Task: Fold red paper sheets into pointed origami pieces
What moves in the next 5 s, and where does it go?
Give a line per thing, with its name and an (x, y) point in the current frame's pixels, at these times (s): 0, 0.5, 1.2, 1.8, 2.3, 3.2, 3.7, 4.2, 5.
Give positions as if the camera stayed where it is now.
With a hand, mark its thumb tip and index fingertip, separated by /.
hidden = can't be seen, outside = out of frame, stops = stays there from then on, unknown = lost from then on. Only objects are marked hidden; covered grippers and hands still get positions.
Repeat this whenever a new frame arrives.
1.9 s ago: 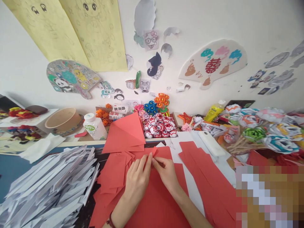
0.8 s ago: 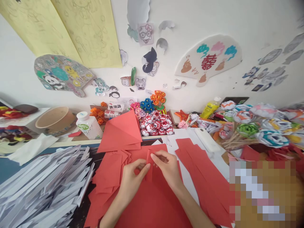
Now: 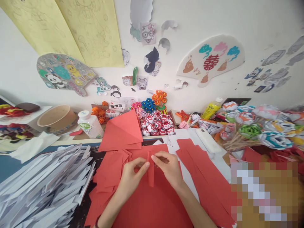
small folded red paper piece: (151, 168) (149, 174) (151, 175) (153, 166) (153, 162) (149, 166) (149, 170) (145, 179) (146, 189)
left hand: (148, 162)/(149, 166) (144, 159)/(143, 165) (148, 164)/(145, 172) (154, 167)/(149, 174) (150, 166)/(148, 173) (146, 165)/(146, 175) (144, 162)/(142, 159) (139, 163)/(139, 164) (144, 169)/(143, 173)
right hand: (153, 156)/(152, 161) (149, 161)/(148, 167) (152, 159)/(151, 165) (157, 154)/(156, 159) (160, 152)/(157, 155) (151, 161)/(145, 157) (149, 161)/(152, 167) (144, 165)/(150, 171) (147, 170)/(146, 171)

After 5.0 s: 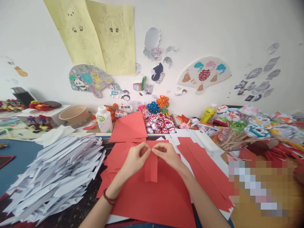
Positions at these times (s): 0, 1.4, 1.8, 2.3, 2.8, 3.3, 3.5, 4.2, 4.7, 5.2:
small folded red paper piece: (152, 165) (146, 162) (148, 161) (151, 161) (150, 153) (152, 161) (152, 162) (154, 162) (151, 166) (152, 167)
left hand: (151, 149)/(149, 154) (142, 150)/(143, 151) (145, 149)/(145, 152) (148, 153)/(147, 155) (146, 151)/(145, 153) (146, 151)/(145, 154) (146, 152)/(145, 156) (147, 154)/(144, 159) (145, 155)/(144, 159) (148, 163)/(150, 160)
right hand: (153, 149)/(152, 152) (149, 152)/(149, 157) (150, 151)/(151, 157) (150, 153)/(151, 156) (149, 154)/(159, 159) (149, 155)/(161, 157) (149, 155)/(162, 156) (150, 154)/(164, 155) (151, 154)/(156, 159) (154, 156)/(154, 156)

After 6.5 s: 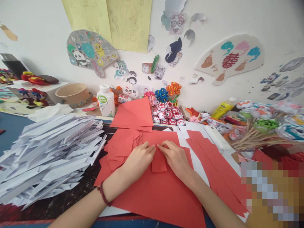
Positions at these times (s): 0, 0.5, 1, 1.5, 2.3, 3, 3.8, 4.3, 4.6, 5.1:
small folded red paper piece: (159, 159) (159, 159) (159, 159) (158, 160) (159, 160) (155, 163) (156, 153) (156, 152) (157, 162) (158, 163)
left hand: (152, 155)/(155, 151) (151, 155)/(155, 151) (151, 155)/(154, 153) (151, 155)/(154, 153) (153, 157)/(155, 152) (151, 155)/(159, 154) (152, 147)/(151, 145) (152, 145)/(150, 146) (152, 148)/(149, 156) (153, 149)/(151, 153)
right hand: (164, 148)/(157, 147) (164, 148)/(156, 148) (163, 150)/(155, 147) (167, 152)/(157, 147) (168, 153)/(158, 148) (160, 149)/(162, 150) (161, 158)/(165, 160) (161, 156)/(161, 156) (161, 152)/(162, 155) (162, 152)/(162, 151)

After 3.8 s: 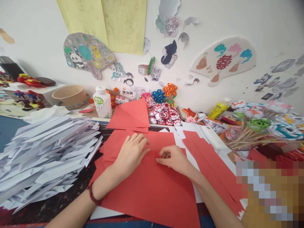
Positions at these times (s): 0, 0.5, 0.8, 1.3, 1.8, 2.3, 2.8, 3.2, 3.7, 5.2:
small folded red paper piece: (151, 154) (151, 153) (152, 163) (153, 163) (156, 163) stops
left hand: (147, 147)/(147, 146) (147, 145)/(145, 146) (147, 148)/(144, 156) (149, 149)/(146, 154) (150, 152)/(151, 154) (149, 152)/(150, 154) (149, 153)/(151, 155) (150, 153)/(151, 156) (150, 154)/(150, 157) (150, 158)/(152, 155)
right hand: (156, 159)/(161, 160) (155, 156)/(156, 156) (156, 153)/(157, 156) (157, 152)/(158, 152) (161, 151)/(156, 154) (160, 152)/(153, 153) (161, 153)/(153, 153) (162, 154)/(153, 154) (162, 154)/(153, 151) (167, 156)/(157, 152)

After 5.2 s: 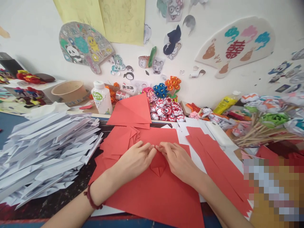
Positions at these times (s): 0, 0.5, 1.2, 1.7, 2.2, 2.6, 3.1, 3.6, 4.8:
small folded red paper piece: (158, 162) (158, 160) (157, 160) (157, 145) (155, 145) (155, 141) (155, 144) (155, 144) (156, 146)
left hand: (151, 156)/(154, 153) (151, 148)/(149, 149) (156, 144)/(154, 149) (151, 141)/(147, 144) (150, 141)/(147, 141) (149, 139)/(149, 139) (149, 138)/(153, 139) (150, 139)/(153, 141) (153, 145)/(151, 146)
right hand: (169, 154)/(159, 150) (166, 152)/(159, 146) (160, 148)/(163, 152) (166, 140)/(165, 143) (162, 141)/(163, 143) (161, 144)/(161, 140) (162, 141)/(159, 139) (165, 141)/(158, 141) (163, 144)/(162, 149)

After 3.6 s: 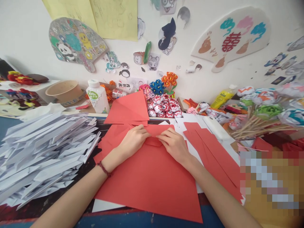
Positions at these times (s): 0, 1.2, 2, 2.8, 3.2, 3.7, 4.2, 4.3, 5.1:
left hand: (148, 137)/(151, 138) (150, 142)/(149, 142) (145, 142)/(151, 140) (148, 141)/(146, 142) (147, 139)/(147, 140) (146, 140)/(145, 143) (146, 139)/(145, 142) stops
right hand: (162, 138)/(156, 138) (161, 141)/(160, 146) (170, 143)/(158, 139) (161, 144)/(161, 145) (162, 143)/(162, 146) stops

